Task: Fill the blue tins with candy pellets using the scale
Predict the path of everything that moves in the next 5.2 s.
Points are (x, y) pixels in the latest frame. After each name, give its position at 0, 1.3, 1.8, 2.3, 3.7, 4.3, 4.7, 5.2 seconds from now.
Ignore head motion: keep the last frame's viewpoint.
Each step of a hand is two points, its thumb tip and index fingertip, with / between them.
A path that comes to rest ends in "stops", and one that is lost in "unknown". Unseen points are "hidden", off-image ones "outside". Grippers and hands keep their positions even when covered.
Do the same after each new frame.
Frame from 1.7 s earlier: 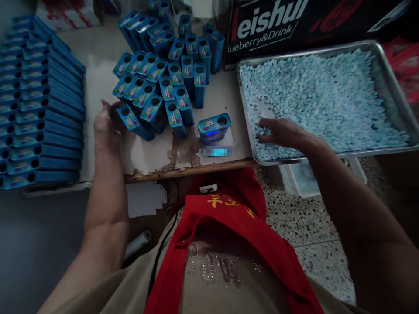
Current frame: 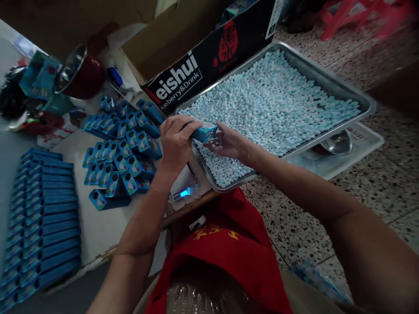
blue candy tin: (202, 133) (192, 131) (171, 171) (187, 168) (187, 168) (187, 168) (186, 163) (188, 143)
left hand: (192, 127)/(200, 125) (191, 135)/(180, 128) (175, 178)/(158, 171) (138, 205)/(130, 201) (159, 203)/(160, 204) (181, 175)/(173, 162) (179, 170)/(175, 162) (185, 147)/(179, 141)
right hand: (213, 120)/(207, 132) (211, 127)/(206, 130) (211, 136)/(210, 137) (217, 135)/(214, 132) (211, 138)/(211, 137) (225, 118)/(228, 121) (196, 121)/(202, 143) (203, 133)/(200, 138)

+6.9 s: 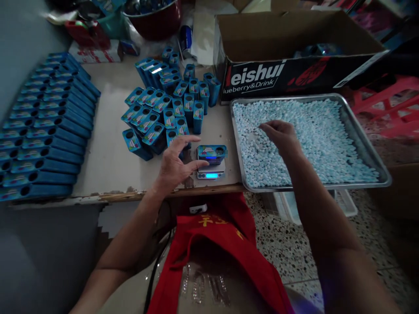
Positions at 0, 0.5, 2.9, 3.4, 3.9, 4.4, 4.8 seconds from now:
blue candy tin: (135, 97) (135, 97) hidden (197, 116) (210, 139) (218, 156) (218, 156)
left hand: (208, 162)/(200, 142) (212, 158)/(216, 138) unknown
right hand: (256, 126)/(259, 132) (261, 135)/(261, 136) (258, 136)/(255, 138) (268, 129)/(273, 120) (257, 143)/(257, 139) (265, 155)/(264, 154) (261, 158)/(260, 156)

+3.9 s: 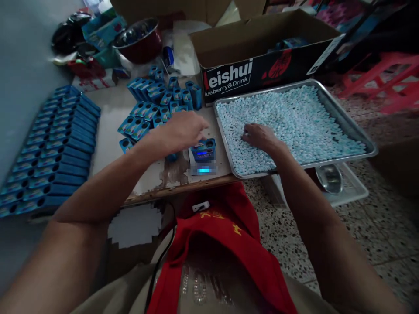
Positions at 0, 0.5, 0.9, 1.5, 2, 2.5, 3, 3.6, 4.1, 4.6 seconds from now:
blue candy tin: (192, 136) (204, 150) (204, 150) (206, 150) (242, 126) (242, 124) (214, 130) (197, 149) stops
right hand: (244, 136)/(244, 132) (252, 145)/(251, 145) (248, 148)/(247, 147) (239, 144)/(238, 140) (249, 119)/(244, 127) (253, 122)/(248, 123) (237, 128)/(240, 123) (239, 133)/(239, 133) (214, 127)/(219, 130) (198, 132)/(205, 137)

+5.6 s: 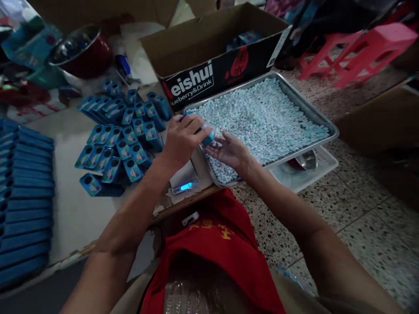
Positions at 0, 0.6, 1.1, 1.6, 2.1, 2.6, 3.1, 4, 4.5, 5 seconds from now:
blue candy tin: (202, 132) (186, 142) (174, 172) (175, 172) (175, 172) (199, 157) (208, 143) (174, 169) stops
left hand: (202, 134)/(211, 135) (189, 149)/(176, 140) (178, 178)/(163, 166) (138, 194)/(135, 189) (172, 185)/(153, 172) (190, 158)/(197, 151) (199, 142)/(206, 136) (161, 186)/(146, 176) (135, 209)/(124, 203) (138, 209)/(130, 203)
right hand: (222, 128)/(217, 136) (220, 129)/(214, 132) (221, 156)/(222, 152) (204, 154)/(202, 147) (207, 151)/(210, 148) (210, 141)/(211, 147) (219, 140)/(218, 138) (217, 141)/(220, 139) (211, 142)/(213, 142) (177, 154)/(189, 155)

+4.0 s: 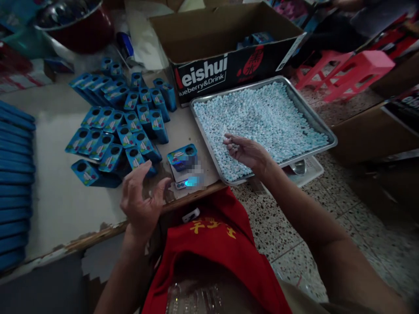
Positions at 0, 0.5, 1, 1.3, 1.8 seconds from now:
left hand: (168, 177)/(153, 164) (135, 200)/(125, 193) (138, 200)/(130, 193) (145, 199)/(141, 192) (153, 189)/(148, 181)
right hand: (227, 136)/(230, 134) (222, 136)/(225, 136) (190, 143)/(202, 146) (183, 151)/(193, 147) (193, 135)/(202, 138)

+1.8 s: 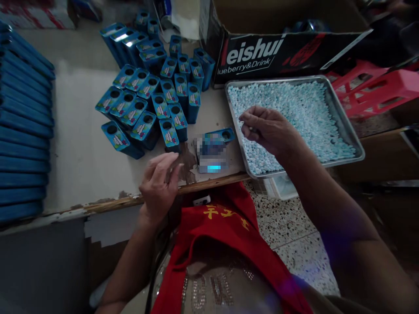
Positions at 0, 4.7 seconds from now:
blue candy tin: (121, 140) (212, 149)
left hand: (179, 164)/(176, 155) (209, 157)/(195, 135)
right hand: (233, 115)/(240, 120) (268, 108)/(262, 108)

